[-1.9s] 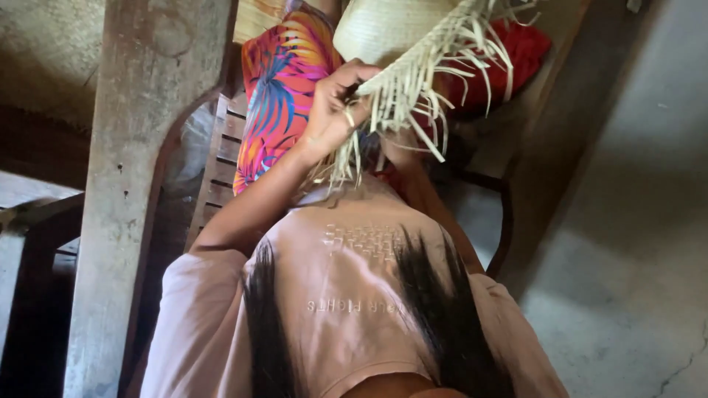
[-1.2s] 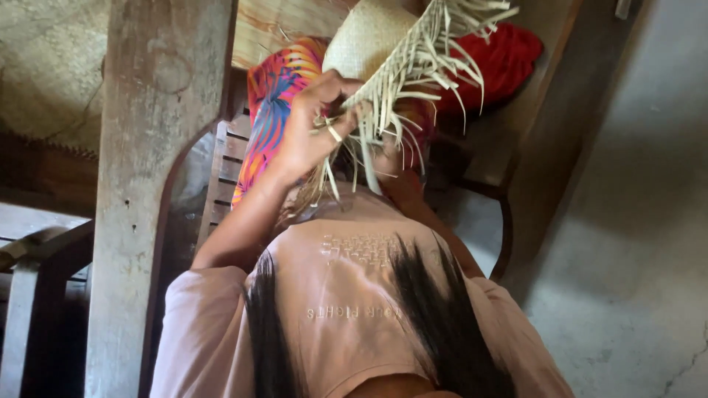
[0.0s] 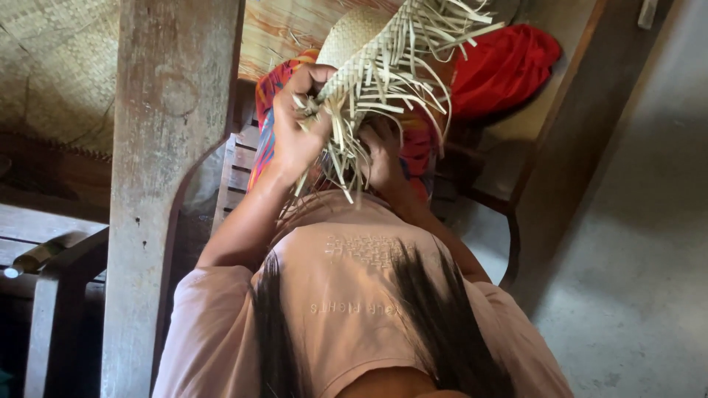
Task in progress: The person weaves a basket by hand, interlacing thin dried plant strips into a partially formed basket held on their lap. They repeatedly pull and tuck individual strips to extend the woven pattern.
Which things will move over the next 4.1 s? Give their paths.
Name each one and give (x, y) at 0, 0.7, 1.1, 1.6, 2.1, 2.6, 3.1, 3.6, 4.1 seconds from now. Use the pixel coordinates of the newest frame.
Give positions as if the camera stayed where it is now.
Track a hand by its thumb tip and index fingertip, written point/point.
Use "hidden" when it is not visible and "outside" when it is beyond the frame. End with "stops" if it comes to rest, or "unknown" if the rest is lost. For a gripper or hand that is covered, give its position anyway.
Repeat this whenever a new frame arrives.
partly woven straw basket: (371, 75) (371, 77) (360, 80) (350, 83) (333, 89) (336, 104) (347, 114) (375, 124) (369, 119)
left hand: (341, 92)/(339, 87) (335, 88)/(321, 83) (330, 94)/(341, 78) (329, 87)/(325, 91) (321, 140)/(304, 109) (308, 128)/(308, 112) (323, 152)/(327, 138) (342, 170)/(367, 146) (341, 157)/(335, 148)
right hand: (359, 144)/(352, 132) (357, 145)/(347, 131) (356, 150)/(347, 137) (356, 146)/(350, 129) (358, 137)/(351, 122) (386, 179)/(382, 90) (470, 109)/(490, 88) (365, 186)/(386, 177) (448, 125)/(441, 107)

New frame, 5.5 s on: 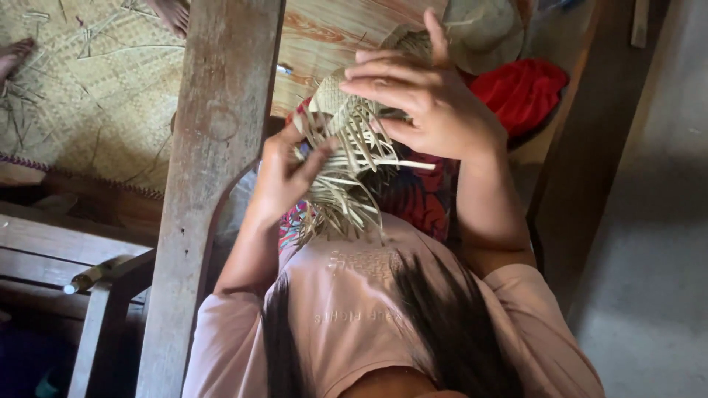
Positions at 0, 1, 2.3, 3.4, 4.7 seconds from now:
partly woven straw basket: (352, 130) (370, 96) (396, 67) (360, 85) (379, 66)
left hand: (329, 134)/(328, 129) (337, 129)/(332, 112) (361, 102)/(362, 93) (362, 106)/(357, 89) (368, 107)/(357, 87)
right hand: (367, 116)/(342, 86) (397, 53)/(420, 49) (385, 71)/(418, 57) (366, 80)/(379, 80) (377, 109)/(363, 101)

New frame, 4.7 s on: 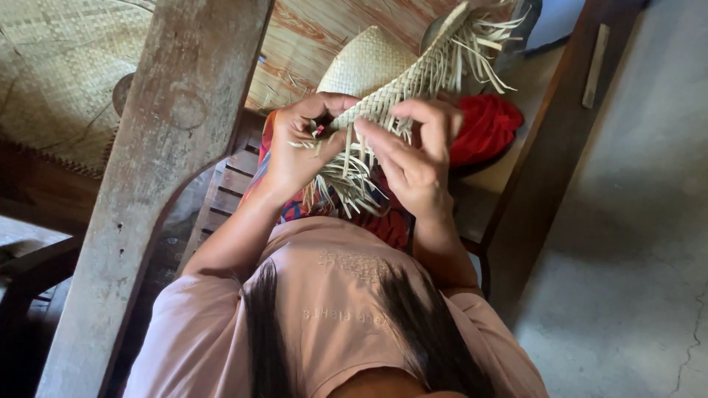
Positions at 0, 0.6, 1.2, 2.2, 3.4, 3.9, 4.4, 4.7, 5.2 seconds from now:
partly woven straw basket: (382, 91) (378, 99) (360, 100) stops
left hand: (362, 128)/(354, 106) (366, 194)/(369, 118) (347, 128)/(349, 125) (353, 127)/(352, 123) (350, 134)/(354, 120) (347, 134)/(337, 94) (350, 141)/(335, 106) (350, 138)/(333, 101) (339, 142)/(340, 94)
right hand: (374, 133)/(363, 124) (372, 134)/(390, 122) (351, 146)/(350, 141) (351, 140)/(351, 143) (348, 151)/(349, 149) (346, 150)/(349, 149) (339, 152)/(344, 154) (344, 157)/(341, 153) (347, 148)/(346, 143)

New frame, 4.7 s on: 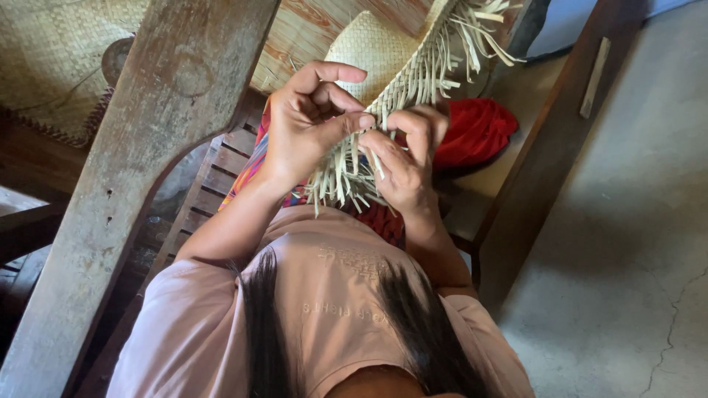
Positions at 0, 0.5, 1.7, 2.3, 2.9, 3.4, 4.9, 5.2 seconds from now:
partly woven straw basket: (386, 83) (385, 78) (383, 81) (374, 78) (378, 72) (362, 74) (355, 73) (349, 72)
left hand: (372, 117)/(359, 77) (359, 121)/(366, 71) (363, 98)/(365, 92) (357, 132)/(360, 96) (346, 100)/(351, 78) (326, 101)/(330, 92) (342, 91)/(341, 97) (336, 87)/(334, 91)
right hand: (363, 136)/(360, 133) (368, 127)/(367, 122) (364, 134)/(361, 135) (358, 127)/(354, 128) (332, 118)/(338, 117) (323, 144)/(301, 136) (332, 118)/(326, 123) (330, 119)/(326, 106)

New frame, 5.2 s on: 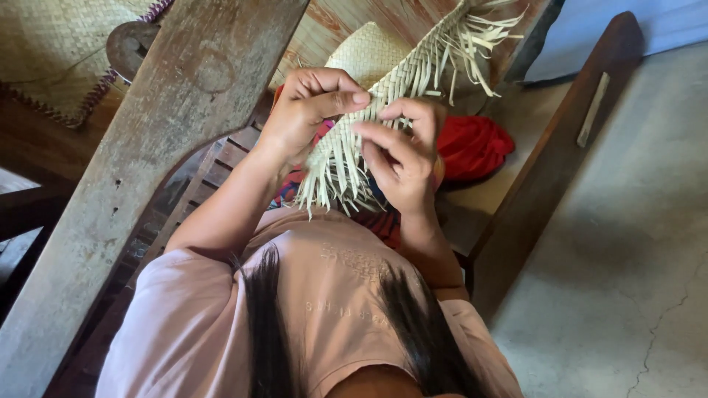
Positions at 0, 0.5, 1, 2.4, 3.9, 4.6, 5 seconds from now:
partly woven straw basket: (384, 86) (380, 90) (377, 94) (404, 105) (445, 122) (437, 115) (448, 114)
left hand: (367, 99)/(365, 102) (368, 110)/(365, 111) (344, 149)/(362, 99) (386, 135)/(391, 132) (409, 143)/(413, 128) (412, 129)/(415, 118) (442, 125)/(409, 135)
right hand: (361, 130)/(360, 117) (360, 141)/(354, 133) (392, 97)/(390, 100) (414, 105)/(418, 113) (500, 109)/(493, 82) (474, 95)/(481, 55) (473, 74)/(487, 32)

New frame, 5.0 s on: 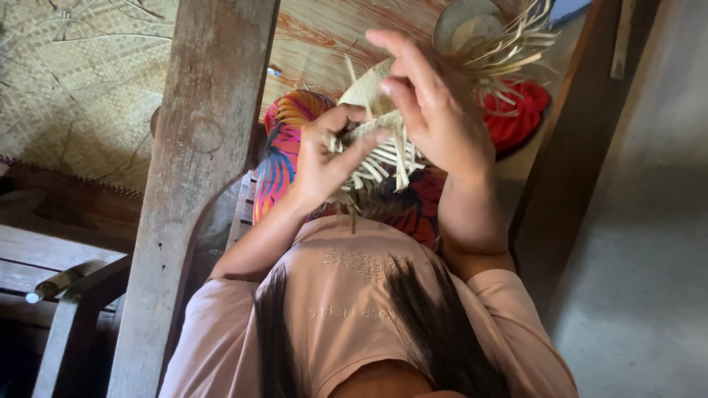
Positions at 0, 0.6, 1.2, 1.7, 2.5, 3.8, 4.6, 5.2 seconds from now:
partly woven straw basket: (376, 119) (340, 134) (331, 130) (327, 126) (316, 130) (309, 127) (294, 125) (293, 130)
left hand: (378, 131)/(352, 148) (316, 131)/(346, 115) (330, 159)/(339, 155) (325, 152)/(339, 147) (314, 158)/(316, 158) (309, 159)/(308, 148) (288, 156)/(291, 137) (291, 159)/(293, 155)
right hand: (387, 75)/(374, 37) (347, 90)/(326, 65) (332, 164)/(340, 147) (334, 163)/(337, 144) (311, 175)/(312, 168) (301, 172)/(309, 180) (296, 183)/(296, 176) (297, 177)/(297, 174)

